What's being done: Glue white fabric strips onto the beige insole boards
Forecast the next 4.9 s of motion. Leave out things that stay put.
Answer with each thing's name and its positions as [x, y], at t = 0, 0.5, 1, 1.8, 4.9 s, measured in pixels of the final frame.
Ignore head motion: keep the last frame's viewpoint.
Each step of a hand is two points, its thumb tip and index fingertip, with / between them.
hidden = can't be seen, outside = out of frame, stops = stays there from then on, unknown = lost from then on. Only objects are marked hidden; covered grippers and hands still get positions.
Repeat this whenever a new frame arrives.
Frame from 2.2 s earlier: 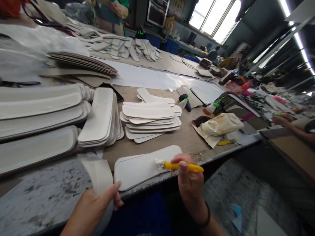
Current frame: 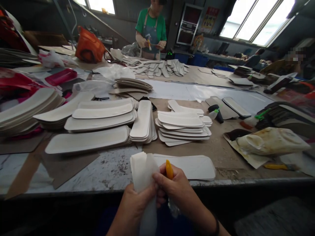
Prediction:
yellow-handled glue brush: [171, 187] [192, 169] [172, 160] [169, 163] [218, 163]
bundle of white fabric strips: [144, 186] [129, 183] [162, 210] [166, 208] hidden
beige insole board: [182, 167] [182, 167] [182, 167] [182, 167] [176, 169]
white fabric strip: [150, 180] [184, 188] [176, 188] [179, 186] [174, 170]
left hand: [163, 180]/[162, 189] [146, 181]/[144, 183] [150, 194]/[155, 191] [152, 189]/[154, 189] unknown
right hand: [153, 171]/[158, 177] [180, 169]/[185, 177] [167, 162]/[170, 168] [165, 165]/[168, 170] [213, 158]/[210, 160]

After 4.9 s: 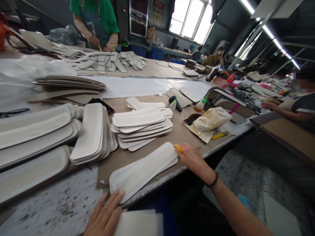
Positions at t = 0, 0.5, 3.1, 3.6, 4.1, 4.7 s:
yellow-handled glue brush: [181, 151] [188, 159] [223, 112] [210, 120] [226, 128] [148, 171]
bundle of white fabric strips: hidden [134, 229] hidden hidden [97, 184] [88, 202]
beige insole board: [145, 172] [149, 167] [138, 111] stops
white fabric strip: [146, 172] [150, 167] [138, 111] stops
right hand: [176, 148]/[175, 150] [173, 147]/[175, 149] [221, 105]/[217, 112] [206, 120]/[207, 121] [221, 121]/[219, 126] [147, 164]/[147, 167]

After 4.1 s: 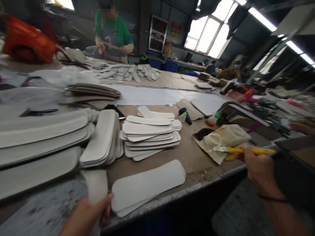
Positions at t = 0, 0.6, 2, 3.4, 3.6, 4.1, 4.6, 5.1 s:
yellow-handled glue brush: [242, 151] [149, 190] [170, 198] [180, 187] [138, 204] [129, 213] [159, 180] [132, 187]
bundle of white fabric strips: [97, 193] [85, 213] [90, 199] [71, 230] outside outside outside outside
white fabric strip: hidden hidden hidden hidden hidden [113, 214] [153, 218] [141, 212]
left hand: [117, 191]/[106, 219] [110, 200]/[103, 221] [109, 201]/[104, 221] [89, 212]/[100, 213] [101, 223]/[111, 225] outside outside outside
right hand: [236, 142]/[234, 147] [148, 181]/[149, 185] [171, 194]/[166, 193] [172, 184]/[168, 185] [124, 200]/[126, 205] [113, 208]/[121, 215] [145, 185]/[155, 193] [125, 197]/[133, 199]

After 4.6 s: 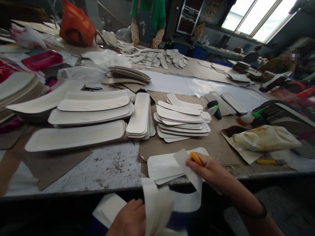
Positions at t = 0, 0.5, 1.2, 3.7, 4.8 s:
yellow-handled glue brush: [198, 160] [168, 161] [161, 164] [211, 157] [212, 158]
bundle of white fabric strips: [150, 213] [166, 216] [165, 213] [154, 202] [135, 176]
white fabric strip: [193, 187] [179, 182] [179, 182] [171, 165] [172, 168]
left hand: [152, 218]/[151, 226] [152, 196]/[155, 196] [150, 189]/[152, 193] [144, 173]/[152, 176] [153, 174]/[147, 181]
right hand: [185, 161]/[192, 169] [163, 166]/[169, 170] [160, 166]/[163, 167] [208, 156]/[208, 158] [205, 156]/[207, 161]

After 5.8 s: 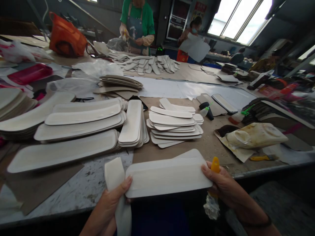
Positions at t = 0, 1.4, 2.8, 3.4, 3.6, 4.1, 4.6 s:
yellow-handled glue brush: [214, 187] [179, 173] [191, 179] [214, 163] [220, 163] [213, 164] [200, 175]
bundle of white fabric strips: [117, 189] [135, 182] [132, 180] [133, 181] [133, 181] [133, 183] [129, 193]
beige insole board: [169, 178] [169, 121] stops
white fabric strip: [169, 178] [169, 121] stops
left hand: [134, 178]/[131, 181] [151, 179]/[146, 192] [148, 178]/[145, 194] [148, 178]/[144, 194] [148, 178]/[144, 194] [149, 179]/[145, 195] [145, 182]/[148, 190]
right hand: [200, 165]/[199, 173] [175, 167]/[177, 170] [182, 176]/[180, 177] [211, 159]/[210, 160] [216, 160]/[216, 160] [206, 159]/[207, 161] [191, 167]/[186, 176]

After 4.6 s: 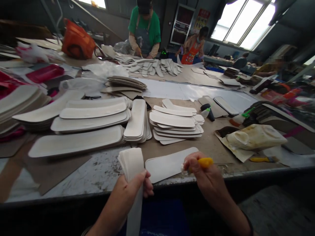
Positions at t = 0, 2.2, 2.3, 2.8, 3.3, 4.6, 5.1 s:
yellow-handled glue brush: [198, 164] [169, 163] [165, 161] [162, 162] [170, 165] [203, 155] [218, 157]
bundle of white fabric strips: [134, 178] hidden [150, 214] [163, 208] [162, 210] hidden hidden
white fabric strip: hidden [177, 179] [173, 176] [171, 173] [177, 174] [167, 168] [170, 166]
right hand: [190, 157]/[186, 166] [161, 171]/[170, 174] [158, 169]/[166, 171] [157, 166]/[161, 169] [168, 168]/[172, 169] [192, 154]/[192, 154] [203, 150]/[205, 153]

